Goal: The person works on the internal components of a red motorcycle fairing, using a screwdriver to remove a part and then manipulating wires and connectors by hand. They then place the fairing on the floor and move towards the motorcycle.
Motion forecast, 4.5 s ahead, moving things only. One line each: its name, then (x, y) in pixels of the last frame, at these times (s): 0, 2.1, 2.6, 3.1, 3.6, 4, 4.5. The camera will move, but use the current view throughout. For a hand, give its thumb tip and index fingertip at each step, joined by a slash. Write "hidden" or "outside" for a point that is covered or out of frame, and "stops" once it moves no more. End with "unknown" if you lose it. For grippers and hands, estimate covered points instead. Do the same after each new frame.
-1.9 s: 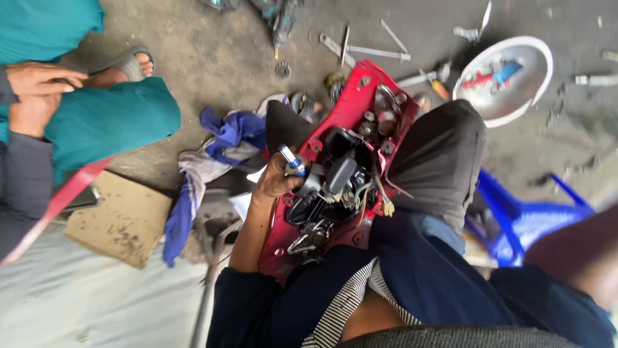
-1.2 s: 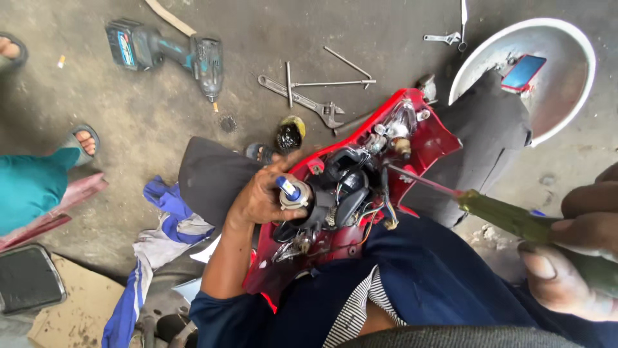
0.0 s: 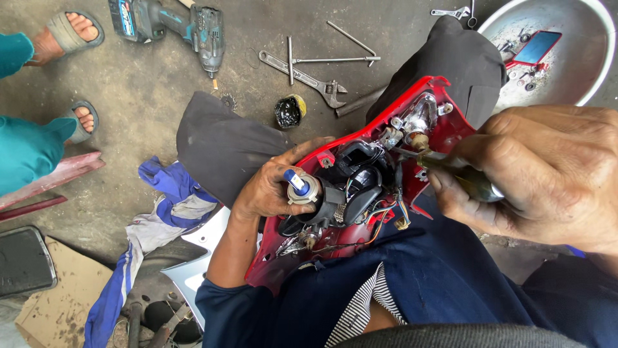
red motorcycle headlight fairing: (352, 189) (342, 176) (345, 163) (334, 166) stops
green-handled screwdriver: (444, 169) hidden hidden hidden (465, 105) (378, 122) (366, 121)
blue LED bulb with black rubber cover: (307, 193) (332, 136) (336, 126) (307, 145) stops
left hand: (314, 210)/(314, 176) (334, 150)/(342, 135) (332, 139)/(334, 138) (292, 151)/(294, 141) (273, 132)/(285, 118) (239, 102)/(249, 87) (233, 110)/(234, 91)

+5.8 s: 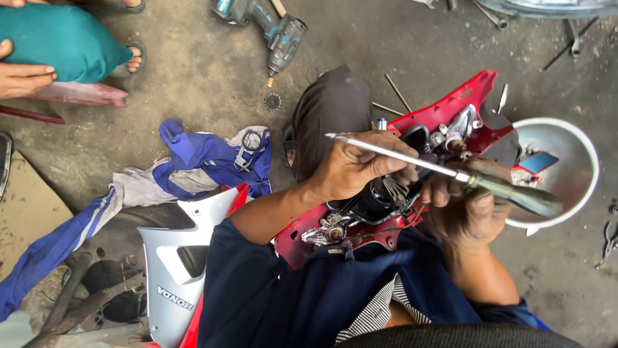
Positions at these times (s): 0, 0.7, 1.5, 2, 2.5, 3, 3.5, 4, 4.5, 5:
green-handled screwdriver: (459, 176) (514, 196) (478, 176) (465, 171) (436, 157) (432, 143) (440, 169) (467, 176) (494, 194) (497, 177)
blue LED bulb with black rubber cover: (382, 135) (382, 135) (381, 149) (382, 150) (381, 148) (390, 147) (400, 150) (405, 154) stops
left hand: (402, 162)/(414, 158) (364, 132)/(366, 133) (376, 160)/(372, 170) (377, 160)/(372, 170) (379, 156)/(388, 162) (389, 156)/(395, 163) (403, 159)/(401, 166) (409, 165)/(406, 163) (414, 166)/(405, 166) (414, 167)/(405, 168)
right hand: (483, 198)/(474, 168) (541, 209)/(528, 204) (473, 184)/(488, 166) (460, 180)/(475, 159) (418, 165)/(429, 145) (407, 155)/(410, 139) (407, 165)/(419, 156) (426, 171)/(430, 162) (450, 177)/(467, 173) (456, 163)/(470, 166)

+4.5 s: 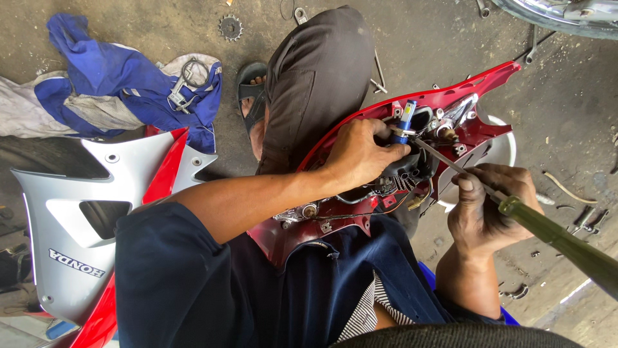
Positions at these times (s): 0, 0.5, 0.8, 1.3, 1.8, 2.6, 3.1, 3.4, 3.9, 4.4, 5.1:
green-handled screwdriver: (507, 203) (518, 187) (517, 181) (520, 181) (512, 198) (522, 179) (541, 190) (547, 211) (547, 226) (513, 220) (553, 204)
blue LED bulb with black rubber cover: (402, 137) (402, 138) (401, 138) (404, 140) (398, 139) (400, 142) (404, 142) (407, 144) (408, 144) (410, 152) (415, 142)
left hand: (409, 150)/(396, 147) (409, 151)/(397, 150) (408, 150)/(396, 151) (412, 153)/(397, 149) (407, 151)/(394, 153) (407, 155)/(392, 157) (408, 155)/(405, 140) (411, 157)/(413, 139) (411, 159)/(418, 141) (416, 164)/(420, 148) (423, 154)/(429, 137)
right hand: (467, 176)/(478, 173) (479, 163)/(486, 167) (474, 158)/(483, 166) (457, 153)/(461, 154) (445, 166)/(448, 158) (451, 150)/(449, 154) (470, 151)/(461, 161) (478, 167)/(466, 170) (477, 182)/(470, 168) (458, 161)/(460, 177) (487, 165)/(470, 151)

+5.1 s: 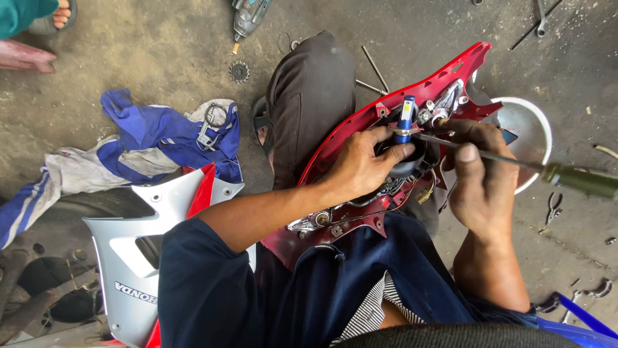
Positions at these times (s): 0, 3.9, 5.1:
green-handled screwdriver: (541, 170) (494, 169) (499, 168)
blue LED bulb with black rubber cover: (403, 137) (390, 112) (392, 113)
left hand: (411, 147)/(416, 130) (388, 111)/(401, 103) (392, 116)/(400, 104)
right hand: (463, 144)/(451, 135) (539, 220)/(568, 196) (522, 189)/(549, 181)

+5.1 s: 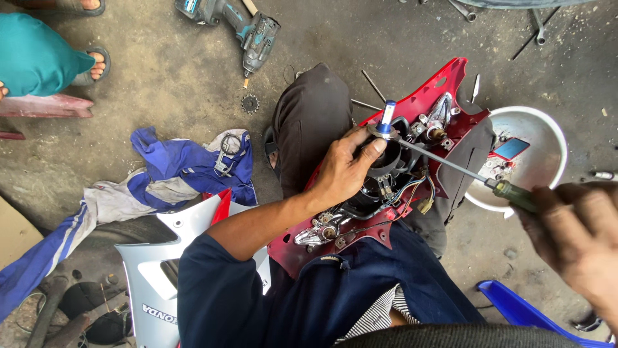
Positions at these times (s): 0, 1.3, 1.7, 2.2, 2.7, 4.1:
green-handled screwdriver: (492, 184) (481, 199) (497, 184) (492, 195) hidden hidden
blue LED bulb with black rubber cover: (382, 139) (383, 151) (390, 146) (390, 155) (381, 145) (439, 154)
left hand: (381, 142)/(391, 130) (384, 153)/(394, 143) (392, 150)/(398, 139) (391, 159)/(397, 149) (379, 153)/(386, 136) (390, 175)/(401, 151)
right hand: (518, 203)/(541, 195) (482, 205)/(521, 230) (492, 186)/(517, 181) (484, 186)/(520, 221) (563, 243)/(549, 241) (423, 170)/(462, 146)

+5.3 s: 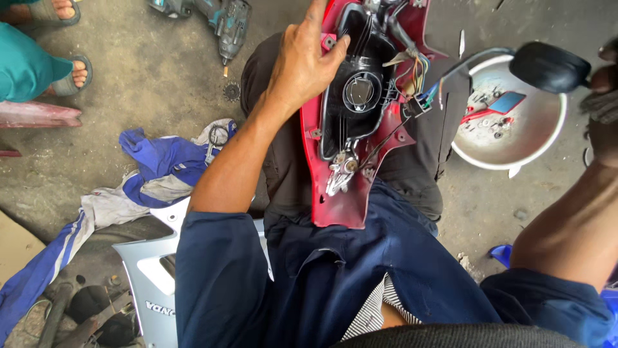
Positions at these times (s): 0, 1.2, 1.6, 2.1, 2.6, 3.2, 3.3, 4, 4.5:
blue LED bulb with black rubber cover: hidden (450, 117) (460, 128) (477, 124) (466, 87) (461, 99) (459, 96) (424, 112) (410, 100)
left hand: (345, 43)/outside (397, 112)/(415, 76) (429, 144)/(441, 89) (447, 150)/(458, 104) (357, 80)/(368, 60) (362, 89)/(366, 76) (362, 91)/(367, 78) (417, 127)/(418, 101) (408, 98)/(411, 105)
right hand: outside/(613, 41) (462, 141)/(454, 95) (479, 147)/(453, 94) (496, 154)/(461, 101) (464, 113)/(486, 81) (458, 113)/(484, 81) (454, 110)/(484, 77) (426, 129)/(449, 85) (393, 135)/(444, 84)

